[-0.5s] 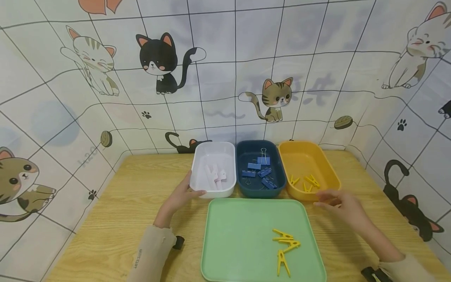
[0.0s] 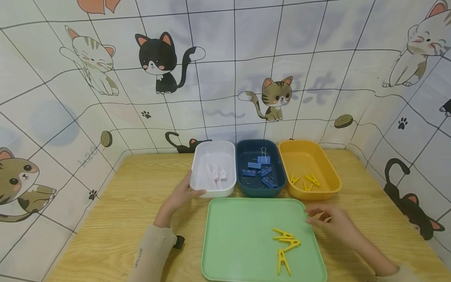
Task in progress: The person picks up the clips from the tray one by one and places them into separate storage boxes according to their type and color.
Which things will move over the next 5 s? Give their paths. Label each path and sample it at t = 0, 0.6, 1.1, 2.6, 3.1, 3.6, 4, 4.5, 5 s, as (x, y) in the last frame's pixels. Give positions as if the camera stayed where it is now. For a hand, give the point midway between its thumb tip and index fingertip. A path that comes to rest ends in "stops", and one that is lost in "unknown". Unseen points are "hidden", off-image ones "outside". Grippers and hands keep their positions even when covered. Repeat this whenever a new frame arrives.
yellow clothespin: (291, 244) (291, 244) (291, 244) (294, 226) (295, 219) (299, 207) (303, 199) (306, 188) (308, 180)
right hand: (309, 216) (301, 234) (299, 242) (305, 229) (305, 222) (310, 212) (314, 204) (318, 194) (320, 185)

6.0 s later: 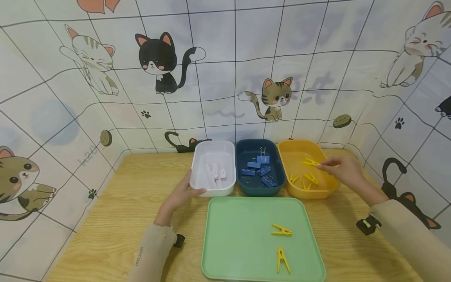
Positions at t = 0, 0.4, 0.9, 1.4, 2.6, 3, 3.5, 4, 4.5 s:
yellow clothespin: (311, 163) (311, 159) (316, 175) stops
right hand: (323, 166) (323, 161) (323, 161) (322, 164) (307, 198) (297, 216) (292, 231) stops

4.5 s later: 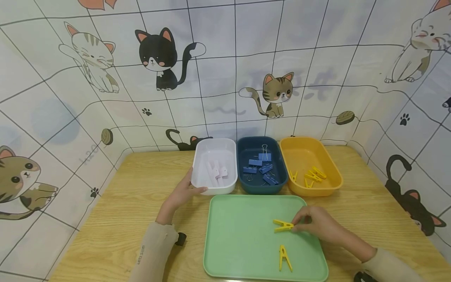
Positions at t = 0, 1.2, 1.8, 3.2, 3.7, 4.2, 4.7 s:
yellow clothespin: (284, 226) (293, 201) (299, 185) (305, 162) (306, 157) (307, 154) (304, 173)
right hand: (295, 228) (305, 205) (311, 190) (318, 164) (318, 158) (319, 154) (319, 153)

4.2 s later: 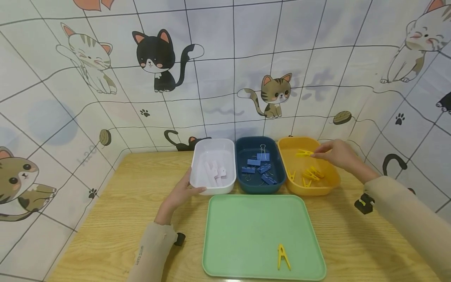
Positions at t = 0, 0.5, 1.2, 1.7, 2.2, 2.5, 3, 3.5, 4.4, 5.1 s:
yellow clothespin: (305, 154) (302, 172) stops
right hand: (317, 154) (316, 152) (316, 157) (315, 166) (311, 174) (310, 180) (303, 192) (293, 212) (285, 234) (284, 247)

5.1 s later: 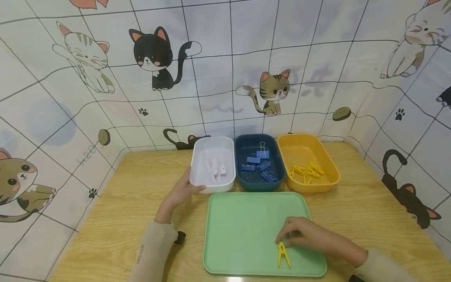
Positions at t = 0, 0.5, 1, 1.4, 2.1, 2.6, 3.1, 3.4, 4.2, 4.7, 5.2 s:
yellow clothespin: (283, 254) (282, 251) (281, 251) (281, 241) (283, 223) (288, 204) (294, 192) (297, 188) (303, 176) (305, 169) (307, 163)
right hand: (284, 244) (286, 242) (287, 242) (288, 234) (290, 217) (298, 201) (305, 190) (309, 186) (315, 175) (317, 168) (319, 163)

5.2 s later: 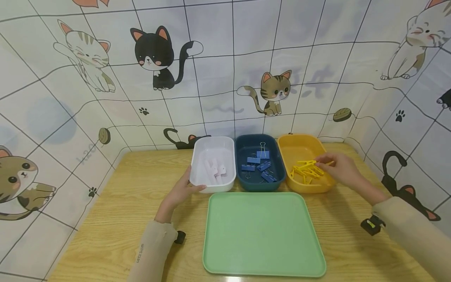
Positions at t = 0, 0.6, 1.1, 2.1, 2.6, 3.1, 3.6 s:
yellow clothespin: (307, 164) (310, 159) (313, 157) (318, 178) stops
right hand: (319, 163) (322, 158) (324, 156) (322, 155) (322, 154) (319, 155) (308, 157)

